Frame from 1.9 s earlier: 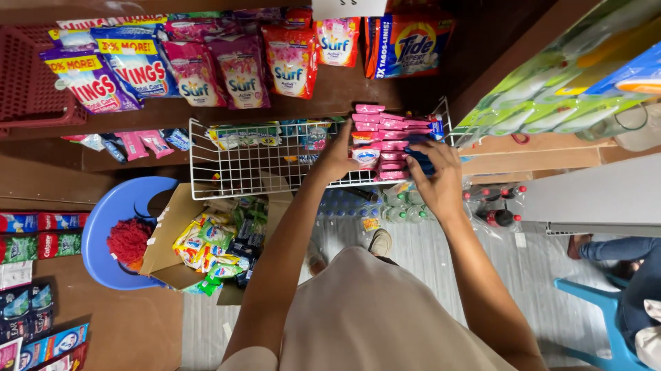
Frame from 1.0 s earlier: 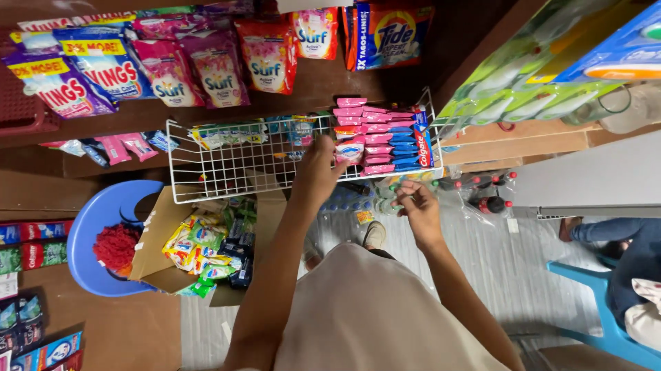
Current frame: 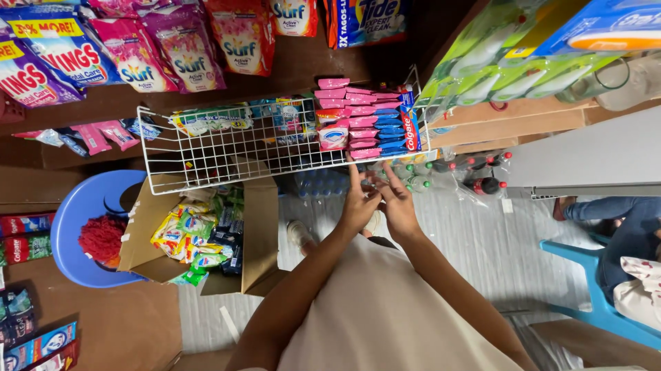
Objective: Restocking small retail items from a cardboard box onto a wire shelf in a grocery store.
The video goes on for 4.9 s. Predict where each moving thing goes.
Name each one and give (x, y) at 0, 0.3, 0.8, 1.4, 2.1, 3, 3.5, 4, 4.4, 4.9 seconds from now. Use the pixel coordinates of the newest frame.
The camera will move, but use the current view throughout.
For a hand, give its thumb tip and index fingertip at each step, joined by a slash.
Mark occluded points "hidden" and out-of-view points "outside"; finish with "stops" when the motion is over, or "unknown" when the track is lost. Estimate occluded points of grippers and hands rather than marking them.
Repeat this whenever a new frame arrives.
left hand: (382, 191)/(344, 156) (383, 190)/(343, 155) (366, 209)/(359, 186) (299, 97)/(326, 91) (293, 102)/(320, 107) (297, 96)/(311, 94) (313, 110)/(321, 110) (334, 143)/(324, 124) (334, 143)/(322, 112) (327, 125)/(324, 118)
right hand: (380, 185)/(386, 162) (385, 181)/(387, 163) (386, 184)/(380, 177) (392, 178)/(384, 175) (385, 176)/(377, 173) (385, 177)/(376, 174) (378, 179)/(371, 175) (333, 131)/(334, 113) (340, 124)/(341, 119) (354, 125)/(354, 110)

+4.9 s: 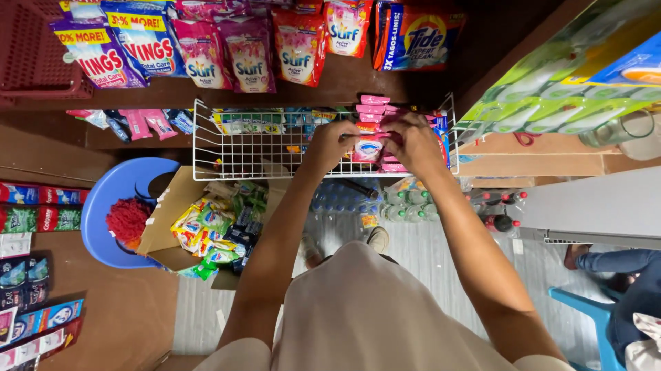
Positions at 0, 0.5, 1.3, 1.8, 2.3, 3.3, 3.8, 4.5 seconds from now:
blue detergent packet: hidden hidden hidden (224, 260) (224, 260) (226, 239) (214, 240) (257, 222)
left hand: (359, 140)/(356, 134) (362, 140)/(356, 119) (337, 163)/(324, 139) (240, 250)/(246, 248) (232, 262)/(224, 256) (229, 245)/(235, 250) (208, 248)/(223, 247) (224, 217)/(222, 217)
right hand: (385, 143)/(386, 129) (383, 142)/(383, 126) (340, 167)/(339, 149) (271, 230)/(262, 220) (262, 241)/(251, 236) (265, 247)/(248, 233) (250, 243)/(247, 231) (267, 227)/(273, 223)

